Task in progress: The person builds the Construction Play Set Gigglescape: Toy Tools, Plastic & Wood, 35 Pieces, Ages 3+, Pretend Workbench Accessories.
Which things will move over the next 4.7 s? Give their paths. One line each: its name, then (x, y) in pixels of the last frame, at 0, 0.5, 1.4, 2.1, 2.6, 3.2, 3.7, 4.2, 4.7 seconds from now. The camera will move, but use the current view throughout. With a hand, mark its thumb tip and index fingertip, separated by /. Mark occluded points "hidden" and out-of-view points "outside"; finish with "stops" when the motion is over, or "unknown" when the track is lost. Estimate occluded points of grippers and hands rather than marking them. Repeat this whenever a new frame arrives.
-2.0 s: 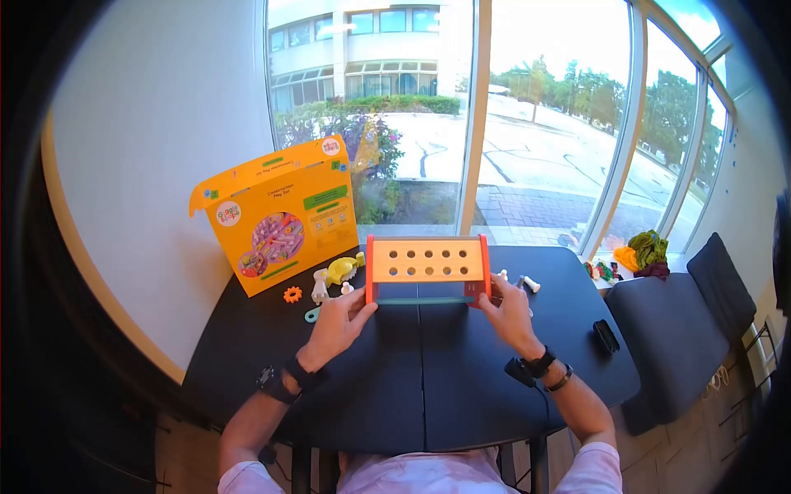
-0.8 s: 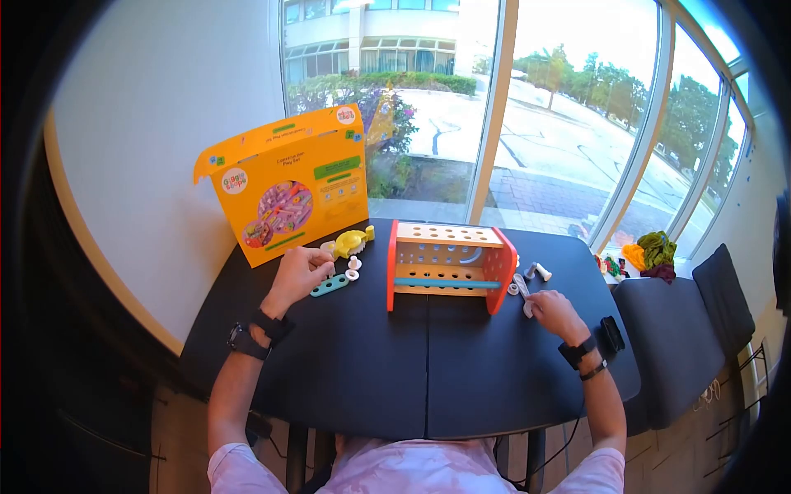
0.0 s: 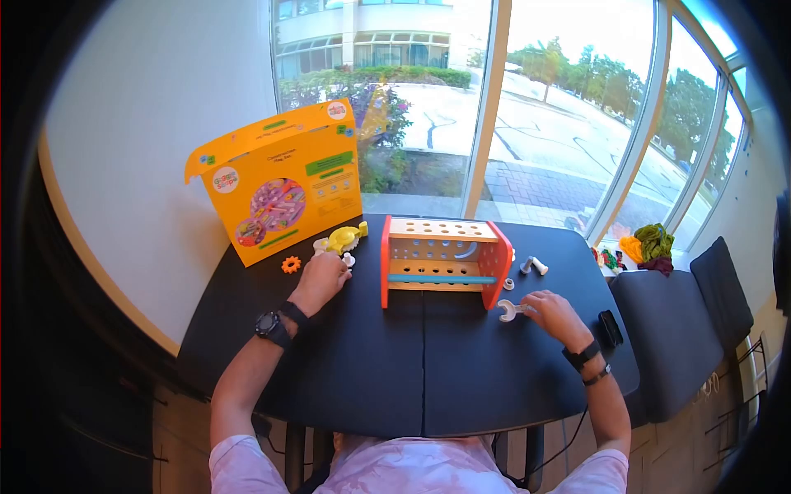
cream toy wrench: (518, 309) (481, 319) (432, 325) (415, 333) (420, 314) (407, 292) (403, 281) (410, 276) (412, 275)
white toy nut: (346, 272) (394, 305) (413, 309) (407, 305) (414, 290) (404, 268) (402, 259) stops
short white toy bolt: (349, 259) (349, 259) (349, 259) (349, 259) (351, 260) (361, 256) (369, 253) (381, 253) (385, 253)
left hand: (349, 277)/(343, 273) (383, 304)/(390, 305) (395, 302)/(410, 302) (363, 270)/(354, 270) (350, 258)/(349, 251) (371, 265)/(369, 255) (373, 261)/(376, 249) (386, 263)/(384, 248) (388, 262)/(390, 249)
right hand: (528, 313)/(525, 306) (502, 327)/(494, 312) (445, 345)/(433, 317) (424, 340)/(407, 338) (428, 321)/(413, 319) (409, 297)/(402, 292) (400, 283)/(395, 280) (412, 282)/(406, 281) (413, 280)/(407, 277)

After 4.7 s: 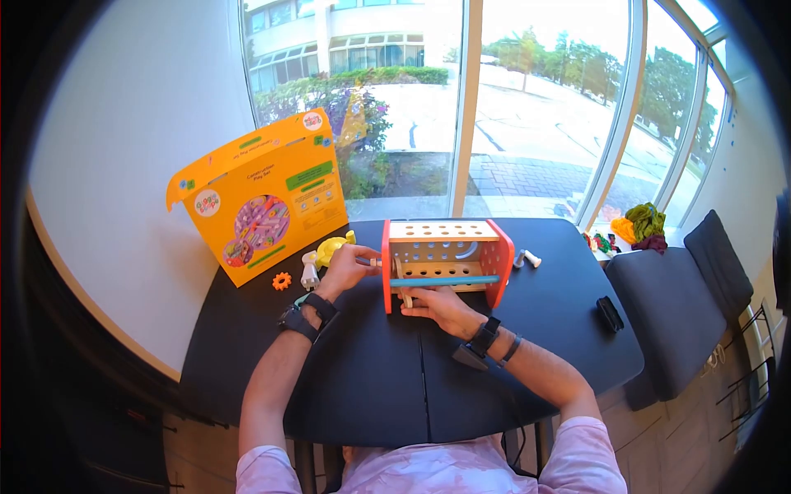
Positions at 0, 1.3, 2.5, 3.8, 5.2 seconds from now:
cream toy wrench: (403, 283) (401, 290) (397, 294) (394, 299) (392, 293)
right hand: (405, 287)/(399, 284) (402, 291)/(397, 289) (398, 293)/(391, 291) (394, 296)/(388, 295) (390, 298)/(385, 302)

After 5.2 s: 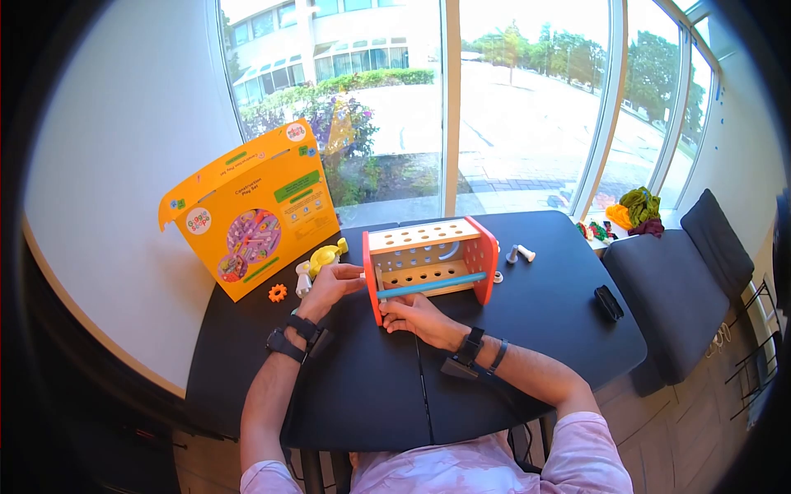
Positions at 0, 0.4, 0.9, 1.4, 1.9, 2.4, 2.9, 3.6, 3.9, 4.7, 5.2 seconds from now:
left hand: (363, 277)/(366, 272) (359, 277)/(363, 272) (360, 276)/(363, 269) (359, 275)/(360, 267) (360, 278)/(359, 269) (360, 272)/(360, 264) (361, 274)/(359, 265) (361, 277)/(359, 267) (361, 278)/(360, 265) (354, 260)/(350, 254) (367, 256)/(372, 248)

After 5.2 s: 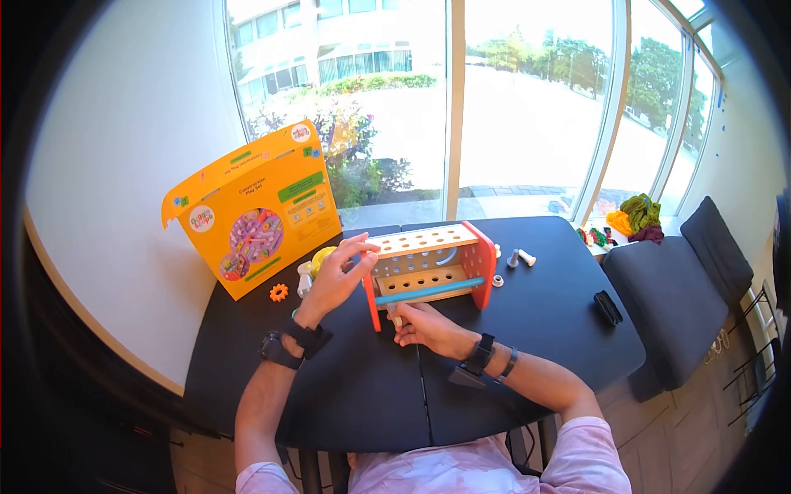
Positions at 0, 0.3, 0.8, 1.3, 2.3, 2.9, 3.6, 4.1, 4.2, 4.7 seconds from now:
cream toy wrench: (394, 310) (394, 339) (403, 306) (391, 301) (412, 310) (417, 324) (412, 322) (422, 303) (427, 296) (432, 277)
gray toy nut: hidden (490, 271) (490, 271) (490, 271) (462, 259) (433, 286) (415, 288) (421, 277) (425, 271) (428, 258)
gray toy bolt: (513, 259) (513, 259) (513, 259) (513, 259) (513, 259) (513, 259) (514, 259) (489, 230) (478, 220) (469, 212)
left hand: (371, 257)/(375, 249) (357, 254)/(362, 248) (396, 326)/(415, 307) (381, 316)/(384, 296) (406, 328)/(414, 320) (408, 336)/(429, 326) (406, 327)/(424, 323) (418, 305)/(432, 303) (423, 299)/(436, 298) (428, 277)/(435, 279)
right hand: (394, 310)/(389, 319) (411, 351)/(405, 358) (427, 338)/(399, 333) (499, 280)/(501, 279) (470, 273)/(470, 260) (435, 300)/(438, 272) (512, 258)/(519, 254) (487, 228)/(487, 224) (477, 227)/(476, 220) (466, 223)/(461, 209)

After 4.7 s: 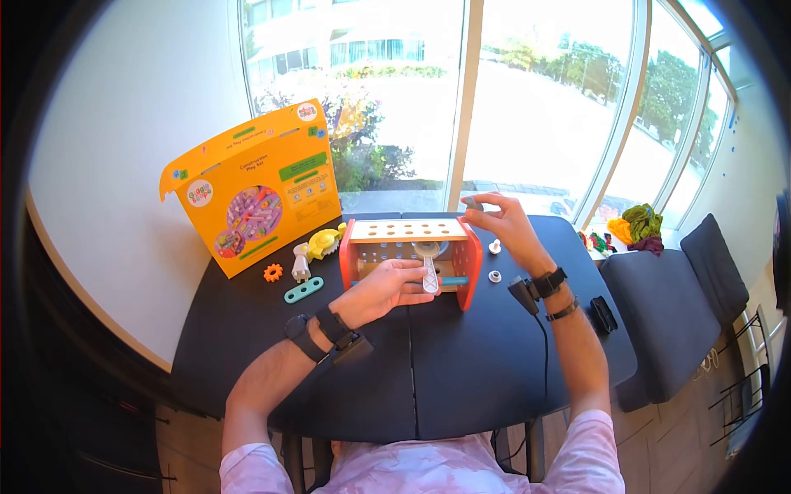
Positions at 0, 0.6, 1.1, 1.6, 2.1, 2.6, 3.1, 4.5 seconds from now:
gray toy bolt: (472, 204) (430, 210) (424, 216) (425, 218) stops
left hand: (425, 267)/(432, 270) (426, 267)/(437, 271) (426, 264)/(437, 270) (426, 257)/(434, 262) stops
right hand: (468, 214)/(464, 200) (430, 205)/(429, 197) (426, 219)/(417, 207) (425, 223)/(416, 211) (426, 223)/(417, 211) (426, 216)/(415, 213) (425, 222)/(426, 217) (415, 214)/(434, 218)

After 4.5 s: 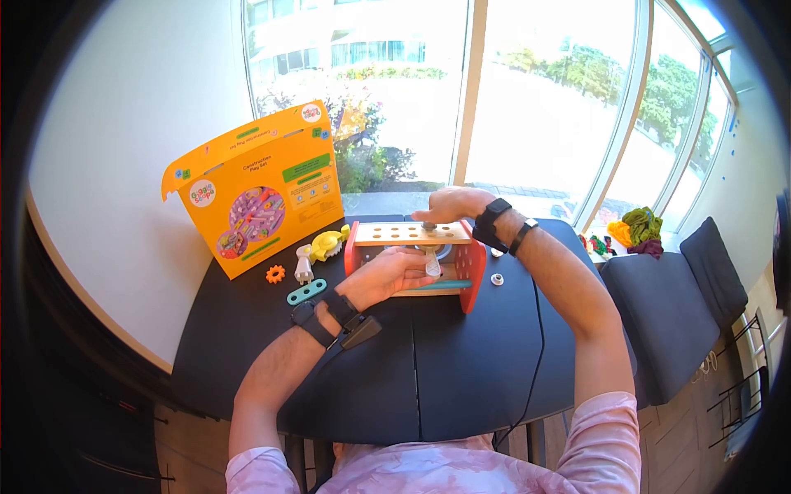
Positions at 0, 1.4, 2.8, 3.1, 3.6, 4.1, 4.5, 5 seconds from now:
cream toy wrench: (431, 261) (431, 261) (432, 261) (432, 261) (432, 262) (427, 279) (440, 290) (523, 250)
left hand: (429, 256)/(436, 260) (428, 256)/(435, 259) (429, 256)/(435, 259) (429, 256)/(436, 258) (428, 256)/(434, 259) (427, 293)/(437, 285) (443, 307)/(457, 289) (439, 333)/(450, 318)
right hand: (418, 217)/(437, 221) (415, 218)/(434, 222) (418, 224)/(439, 225) (419, 222)/(437, 224) (422, 225)/(439, 227) (457, 254)/(467, 261) (461, 322)/(448, 312) (531, 270)/(534, 266)

